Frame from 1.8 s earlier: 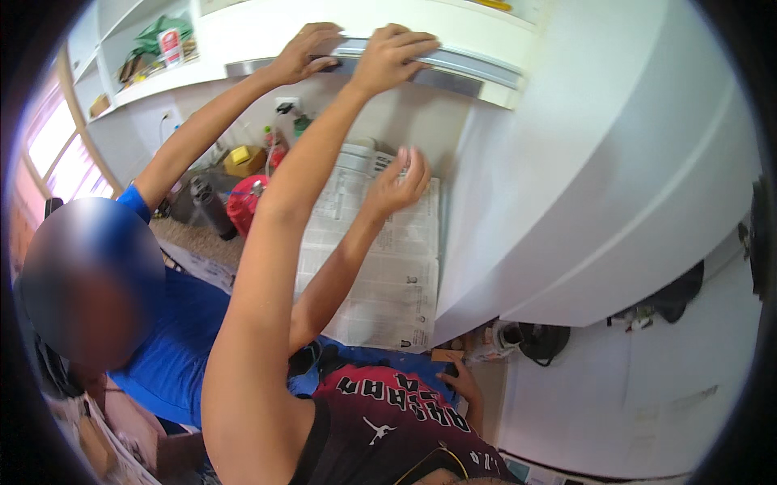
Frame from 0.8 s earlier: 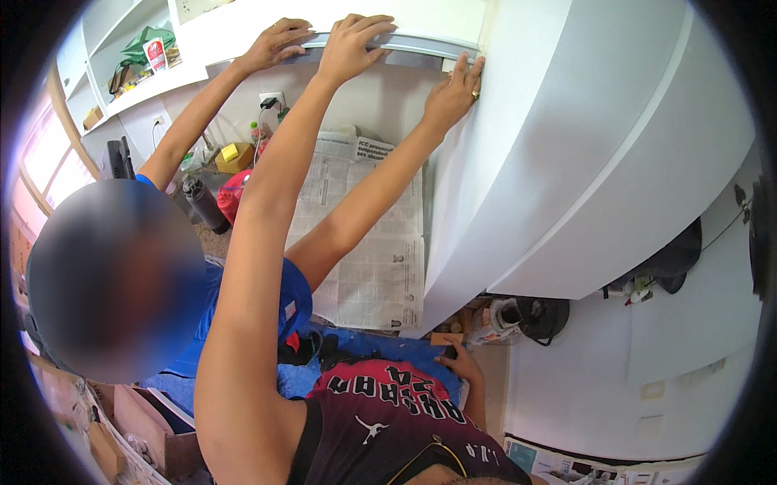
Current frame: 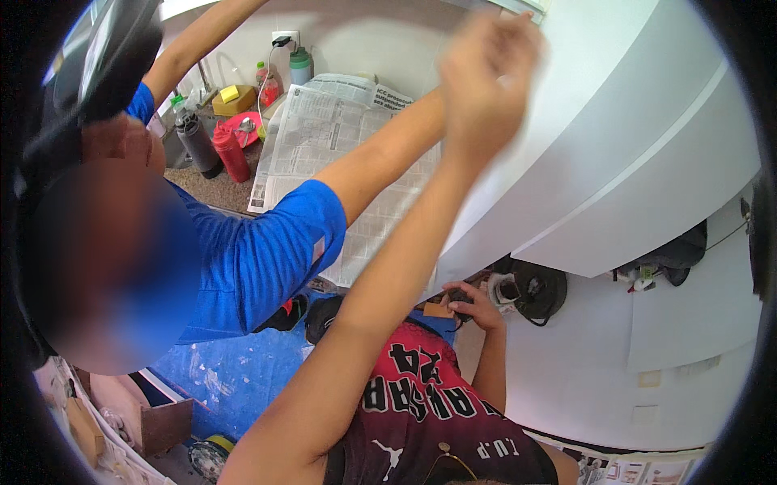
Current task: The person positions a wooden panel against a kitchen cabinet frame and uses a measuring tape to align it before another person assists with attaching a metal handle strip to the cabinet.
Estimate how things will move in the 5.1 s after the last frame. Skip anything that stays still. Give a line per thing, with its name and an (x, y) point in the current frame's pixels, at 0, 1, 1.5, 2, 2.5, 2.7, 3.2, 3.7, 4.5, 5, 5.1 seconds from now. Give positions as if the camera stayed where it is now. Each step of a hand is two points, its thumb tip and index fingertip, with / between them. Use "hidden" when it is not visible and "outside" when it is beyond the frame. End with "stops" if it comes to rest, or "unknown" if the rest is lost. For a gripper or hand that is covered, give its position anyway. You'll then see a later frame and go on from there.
black tape measure with green tape: (459, 299) (432, 273) (426, 274) (403, 269) (380, 265) (379, 263) (383, 257) (378, 255) (381, 262) (384, 251) (388, 244)
left hand: (537, 49)/(528, 36) (433, 237)/(442, 230) (432, 242)/(441, 238) (408, 237)/(413, 235) (379, 237)/(384, 237) (379, 233)/(385, 235) (386, 225)/(393, 228) (384, 226)/(391, 228) (389, 233)/(395, 235) (392, 223)/(401, 221) (398, 215)/(408, 213)
right hand: (450, 305)/(446, 287) (448, 240)/(457, 205) (507, 127)/(525, 112) (458, 64)/(467, 59) outside outside (461, 2)/(465, 4) outside/(466, 1) (463, 1)/(469, 3) (520, 23)/(536, 16) (519, 23)/(527, 15)

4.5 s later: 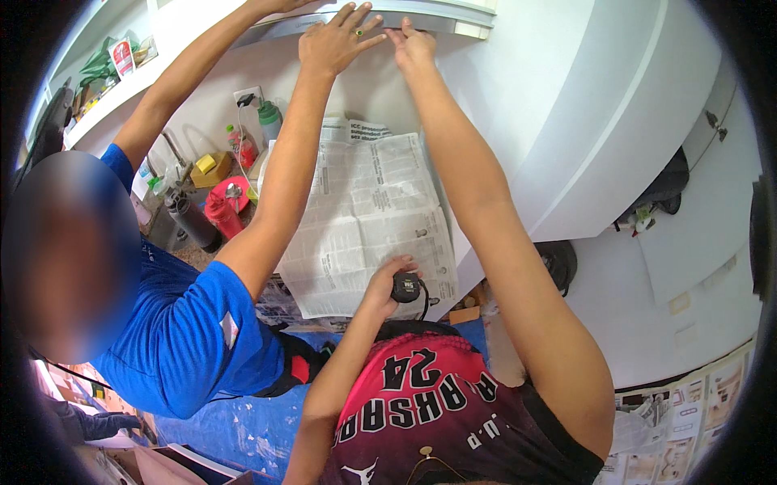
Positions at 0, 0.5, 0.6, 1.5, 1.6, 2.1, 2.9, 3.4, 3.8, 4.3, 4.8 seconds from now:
black tape measure with green tape: (406, 287) (407, 276) (410, 268) (388, 50) (386, 48) (370, 40) (319, 25) (320, 24) (320, 24) (284, 19) (281, 20)
left hand: (404, 258)/(409, 258) (406, 247)/(412, 243) (410, 239)/(417, 234) (403, 36)/(371, 19) (400, 36)/(367, 18) (385, 23)/(371, 4) (321, 14)/(314, 6) stops
right hand: (405, 20)/(410, 21) (463, 27)/(475, 16) (461, 27)/(467, 17) (466, 25)/(474, 16) (469, 25)/(472, 15) stops

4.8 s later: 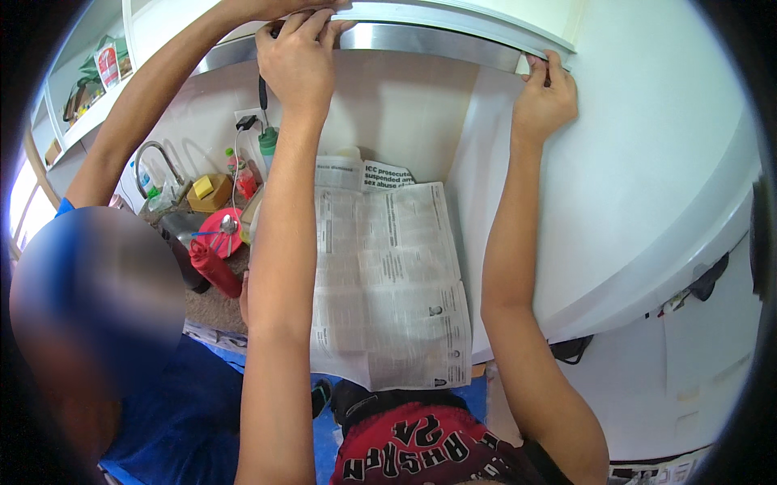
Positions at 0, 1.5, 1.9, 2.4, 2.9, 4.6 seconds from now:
silver metal handle strip: (443, 17) (454, 18) (453, 20) (451, 26) (454, 34) (454, 34)
black tape measure with green tape: (277, 29) (273, 27) (277, 29) (277, 32) (311, 42) (485, 252)
left hand: (329, 20)/(323, 10) outside (343, 19)/(332, 6) (342, 25)/(331, 12) (365, 8)/(350, 9) outside
right hand: (543, 63)/(541, 52) (537, 60)/(540, 45) (537, 64)/(538, 48) (531, 64)/(546, 51) (524, 111)/(540, 99) (472, 241)/(480, 227)

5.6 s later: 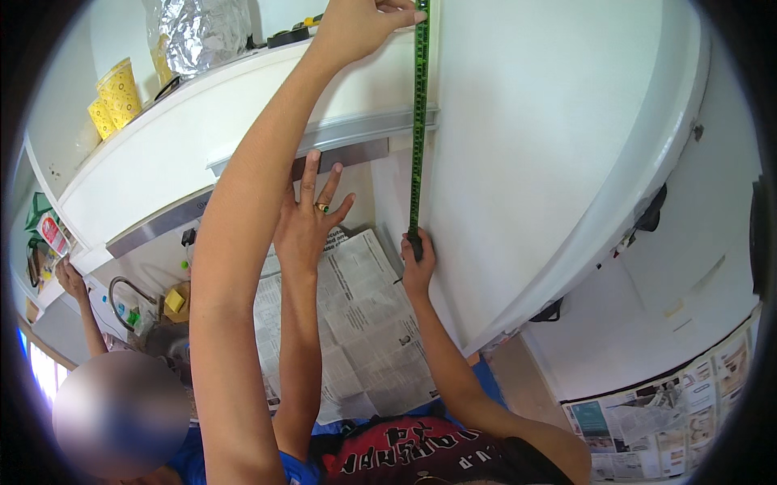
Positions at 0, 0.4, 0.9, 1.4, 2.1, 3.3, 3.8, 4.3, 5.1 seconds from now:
black tape measure with green tape: (415, 246) (418, 245) (422, 256) (415, 255) (413, 264) stops
left hand: (422, 11)/outside (426, 18)/(423, 4) (423, 28)/(417, 23) (426, 31)/(422, 21) (421, 31)/(416, 20) stops
right hand: (405, 240)/(410, 230) (410, 239)/(415, 230) (413, 247)/(415, 242) (408, 245)/(408, 242) (405, 252)/(404, 249) stops

